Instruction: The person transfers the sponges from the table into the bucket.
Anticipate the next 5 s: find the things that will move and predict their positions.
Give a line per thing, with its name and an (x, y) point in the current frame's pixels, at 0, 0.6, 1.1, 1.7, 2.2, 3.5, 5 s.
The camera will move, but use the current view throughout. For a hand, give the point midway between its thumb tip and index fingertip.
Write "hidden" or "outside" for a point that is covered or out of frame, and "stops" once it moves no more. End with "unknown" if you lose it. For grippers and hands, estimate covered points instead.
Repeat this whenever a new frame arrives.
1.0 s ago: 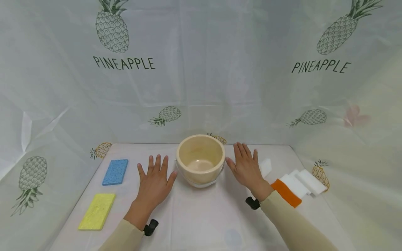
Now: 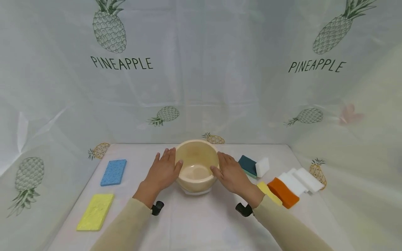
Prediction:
beige plastic bucket: (197, 167) (195, 182) stops
flat yellow sponge: (95, 212) (95, 212) (95, 212) (95, 212) (100, 207) (110, 195) (169, 155)
left hand: (177, 156) (174, 171) (174, 171) (154, 175) (101, 211) (95, 206) (157, 158)
right hand: (216, 161) (217, 175) (214, 168) unknown

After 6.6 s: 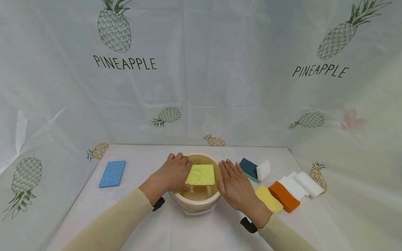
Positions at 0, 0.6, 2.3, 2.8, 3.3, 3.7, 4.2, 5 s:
flat yellow sponge: (199, 175) (199, 179) (196, 192) stops
blue sponge: (112, 174) (112, 174) (112, 174) (112, 174) (117, 171) (114, 171) (113, 172) (121, 163)
left hand: (191, 180) (190, 184) (132, 161) (115, 171) (112, 179) (102, 185) (102, 186) (109, 174)

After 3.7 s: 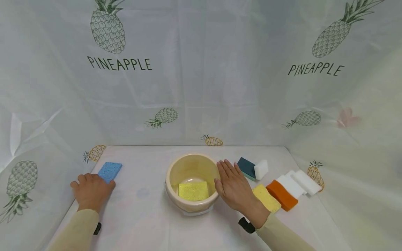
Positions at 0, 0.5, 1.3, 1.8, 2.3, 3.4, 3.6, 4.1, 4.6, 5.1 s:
blue sponge: (109, 173) (108, 173) (116, 165) (130, 155) (158, 150) (196, 175) (197, 176) (198, 179) (194, 188) (194, 189)
left hand: (99, 187) (99, 188) (106, 175) (119, 160) (148, 154) (189, 178) (191, 180) (191, 182) (192, 181) (189, 173)

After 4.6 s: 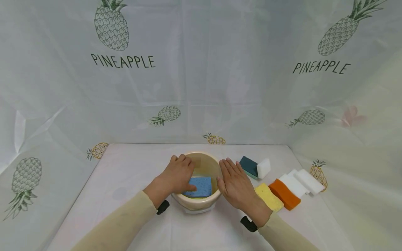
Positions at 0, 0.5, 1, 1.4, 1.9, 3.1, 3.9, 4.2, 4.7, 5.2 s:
left hand: (195, 179) (192, 171) (183, 169) (176, 169) stops

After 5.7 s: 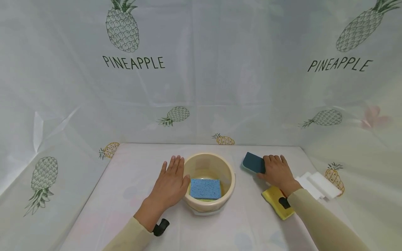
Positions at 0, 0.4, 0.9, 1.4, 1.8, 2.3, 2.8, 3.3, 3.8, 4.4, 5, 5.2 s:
dark green scouring sponge: (254, 164) (249, 157) (237, 147) (215, 155) (206, 167) (203, 174) (203, 176) (201, 188) stops
right hand: (265, 168) (259, 162) (247, 153) (224, 160) (215, 171) (212, 177) (212, 179) (212, 177) (233, 166) (280, 181) (285, 206) (287, 210)

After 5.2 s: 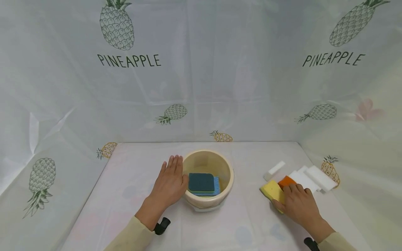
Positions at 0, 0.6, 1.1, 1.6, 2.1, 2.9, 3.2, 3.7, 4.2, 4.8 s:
thick wavy yellow sponge: (274, 194) (266, 183) (252, 162) (221, 150) (203, 166) (201, 176) stops
right hand: (284, 204) (278, 190) (265, 167) (233, 154) (211, 168) (206, 172) (210, 168) (220, 162) (241, 163) (281, 167)

